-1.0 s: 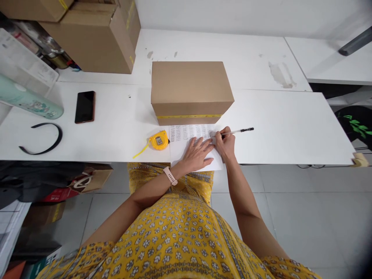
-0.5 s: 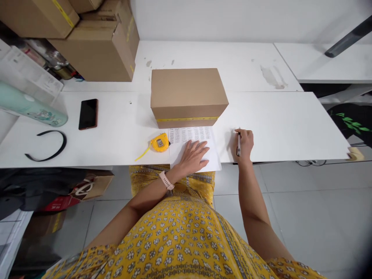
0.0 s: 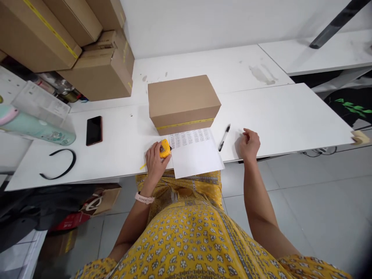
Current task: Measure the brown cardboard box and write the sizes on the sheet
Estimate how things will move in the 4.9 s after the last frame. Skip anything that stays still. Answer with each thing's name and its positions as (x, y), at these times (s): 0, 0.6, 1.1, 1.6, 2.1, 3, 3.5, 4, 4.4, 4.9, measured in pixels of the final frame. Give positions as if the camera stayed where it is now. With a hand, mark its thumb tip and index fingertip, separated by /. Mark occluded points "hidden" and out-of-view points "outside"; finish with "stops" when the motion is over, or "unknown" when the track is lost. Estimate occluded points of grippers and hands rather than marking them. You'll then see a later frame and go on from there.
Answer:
yellow tape measure: (164, 148) (181, 174) (128, 117) (133, 95) (144, 101) (143, 101) (142, 102) (142, 101) (141, 100) (163, 128)
left hand: (169, 154)/(162, 142) (184, 183)/(180, 165) (126, 115)/(126, 115) unknown
right hand: (245, 136)/(242, 129) (195, 161)/(187, 165) (251, 88)/(255, 97) (216, 81)/(220, 84) (214, 85)/(219, 90) (207, 76)/(214, 80) (205, 77)/(211, 84) (206, 76)/(211, 87) (206, 77)/(212, 86) (205, 57)/(214, 74)

